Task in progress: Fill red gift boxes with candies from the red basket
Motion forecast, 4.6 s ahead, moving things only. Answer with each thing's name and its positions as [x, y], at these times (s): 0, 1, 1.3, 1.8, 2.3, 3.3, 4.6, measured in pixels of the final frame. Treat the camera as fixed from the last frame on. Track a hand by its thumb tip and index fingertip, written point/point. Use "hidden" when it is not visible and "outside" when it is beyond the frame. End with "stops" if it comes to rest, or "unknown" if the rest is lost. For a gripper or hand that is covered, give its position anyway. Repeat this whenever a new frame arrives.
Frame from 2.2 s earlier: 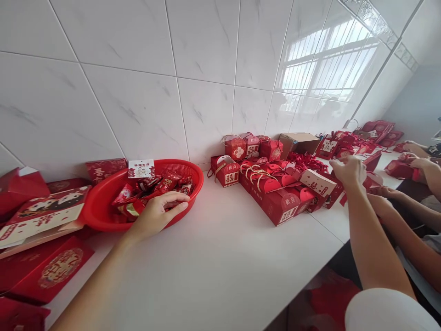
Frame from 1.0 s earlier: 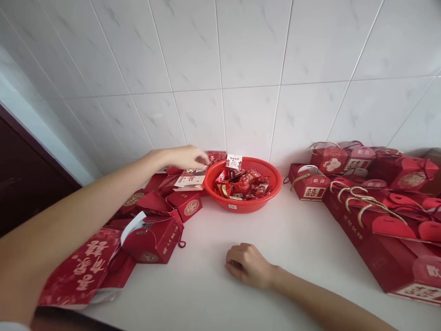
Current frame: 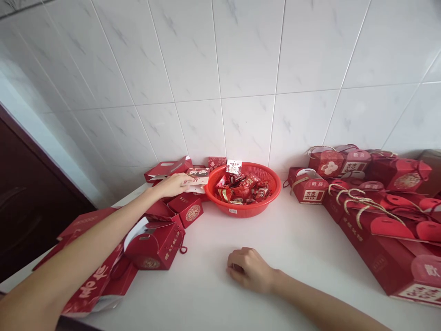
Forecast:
red and cream gift bag with cartoon couple: [205, 191] [248, 220] [250, 239] [247, 232] [247, 233] [254, 241] [254, 241]
right hand: [232, 271]/[232, 276] [264, 214]/[262, 185] [260, 241]/[250, 219] [254, 236]/[250, 221] [270, 219]/[263, 207] [254, 188]/[252, 188] [254, 200]/[252, 199]

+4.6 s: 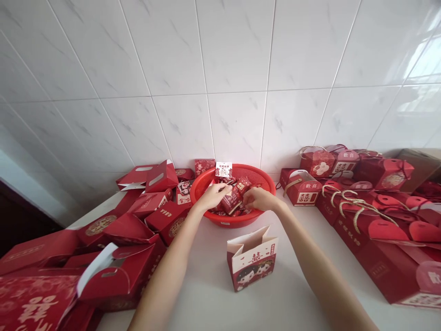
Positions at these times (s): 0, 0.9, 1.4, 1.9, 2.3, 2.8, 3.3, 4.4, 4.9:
beige snack packet with brown border: [233, 200] [239, 186] [239, 182] [249, 180] stops
small red candy packet with white label: hidden hidden hidden hidden hidden hidden [232, 183] [244, 182] [243, 183]
left hand: [234, 186]/[229, 196] [238, 186]/[235, 179] [234, 184]/[233, 175] [215, 191]/[220, 192] [213, 186]/[220, 183] [227, 214]/[231, 207] [230, 192]/[232, 193] [222, 210]/[232, 209] [222, 215]/[230, 216]
right hand: [248, 208]/[245, 207] [245, 188]/[238, 177] [242, 177]/[237, 178] [250, 173]/[248, 176] [250, 173]/[247, 175] [249, 173]/[247, 175] [251, 174]/[249, 175] [243, 181]/[246, 176] [243, 182]/[246, 177]

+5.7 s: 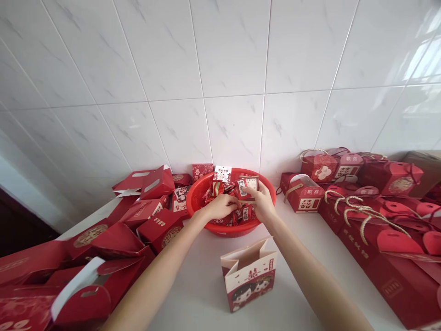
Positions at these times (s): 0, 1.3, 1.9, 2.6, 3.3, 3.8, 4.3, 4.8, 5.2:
beige snack packet with brown border: [249, 188] [249, 188] [249, 189] [259, 185] [253, 185] stops
small red candy packet with white label: [242, 188] [242, 189] [242, 189] [251, 183] [244, 186] stops
left hand: [236, 205]/[239, 211] [240, 225]/[239, 225] [232, 227]/[236, 226] [238, 189]/[233, 197] [234, 184]/[231, 191] [230, 190]/[230, 200] [235, 220]/[238, 213] [237, 209]/[235, 212] [233, 226]/[236, 222]
right hand: [241, 187]/[245, 182] [241, 187]/[245, 181] [242, 187]/[245, 181] [250, 182]/[256, 179] [243, 184]/[246, 181] stops

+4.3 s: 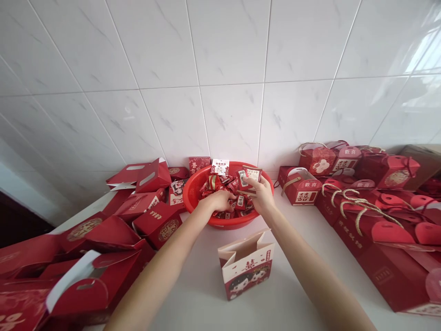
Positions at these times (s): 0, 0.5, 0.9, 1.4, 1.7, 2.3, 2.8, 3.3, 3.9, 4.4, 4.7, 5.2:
beige snack packet with brown border: [252, 178] [253, 179] [253, 180] [265, 171] [269, 166] [270, 166] [263, 170] [256, 176] [272, 169] [280, 164] stops
small red candy packet with white label: [243, 178] [245, 178] [245, 179] [257, 169] [260, 166] [260, 166] [255, 169] [249, 177] [260, 169] [266, 166] stops
small red and gold wrapped candy: hidden hidden hidden hidden hidden hidden [235, 183] [226, 174] [214, 183] [225, 201] [232, 212] [244, 230]
left hand: [232, 212]/[236, 206] [234, 202]/[232, 204] [230, 219]/[234, 215] [237, 199]/[237, 198] [229, 218]/[238, 217] [233, 217]/[238, 218] [234, 190]/[237, 183] [223, 179]/[229, 181] [210, 193]/[221, 169] [258, 266]/[304, 241] [244, 250]/[285, 215] [244, 235]/[271, 204]
right hand: [243, 177]/[246, 174] [245, 176]/[248, 173] [244, 176]/[248, 173] [257, 168]/[261, 165] [263, 165]/[264, 161] [262, 165]/[265, 161] [256, 168]/[255, 164] [247, 174]/[245, 170] [261, 168]/[260, 160] [266, 165]/[267, 158] stops

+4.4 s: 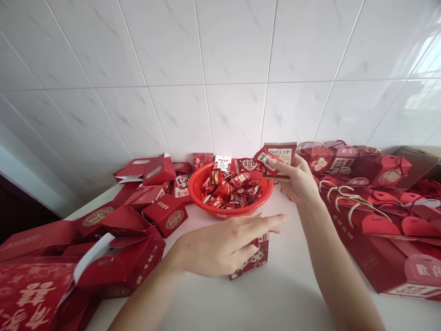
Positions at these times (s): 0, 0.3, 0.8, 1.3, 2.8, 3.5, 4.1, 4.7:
red and cream gift bag with cartoon couple: [251, 257] [251, 257] [246, 248] [246, 232] stops
beige snack packet with brown border: [280, 159] [280, 159] [282, 158] [287, 157] [251, 192] [245, 199] [246, 214] [244, 216]
small red and gold wrapped candy: [229, 191] [235, 201] [246, 217] hidden hidden hidden hidden hidden
left hand: [258, 245]/[297, 224] [245, 234]/[282, 203] [246, 222]/[270, 195] [247, 218]/[262, 200] [240, 221]/[246, 202] [241, 216]/[249, 202] [234, 215]/[248, 203] [233, 217]/[249, 202]
right hand: [267, 160]/[268, 154] [267, 160]/[268, 154] [269, 159]/[269, 152] [273, 158]/[275, 151] [249, 202]/[243, 191] [243, 201]/[251, 202] [249, 216]/[241, 217] [254, 209]/[240, 217]

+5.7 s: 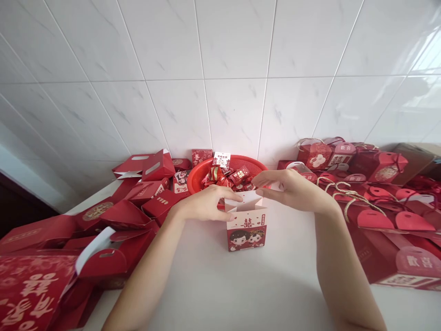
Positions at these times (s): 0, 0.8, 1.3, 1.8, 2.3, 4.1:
red and cream gift bag with cartoon couple: [246, 225] [247, 205] [245, 207] [244, 207] [243, 203] hidden
left hand: [236, 219]/[245, 202] [238, 188]/[234, 159] [238, 185]/[237, 172] [236, 186]/[238, 181] [236, 177]/[235, 179] [243, 199]/[245, 197]
right hand: [257, 190]/[251, 189] [257, 188]/[253, 179] [254, 186]/[252, 179] [254, 178]/[253, 183] [256, 178]/[254, 181] unknown

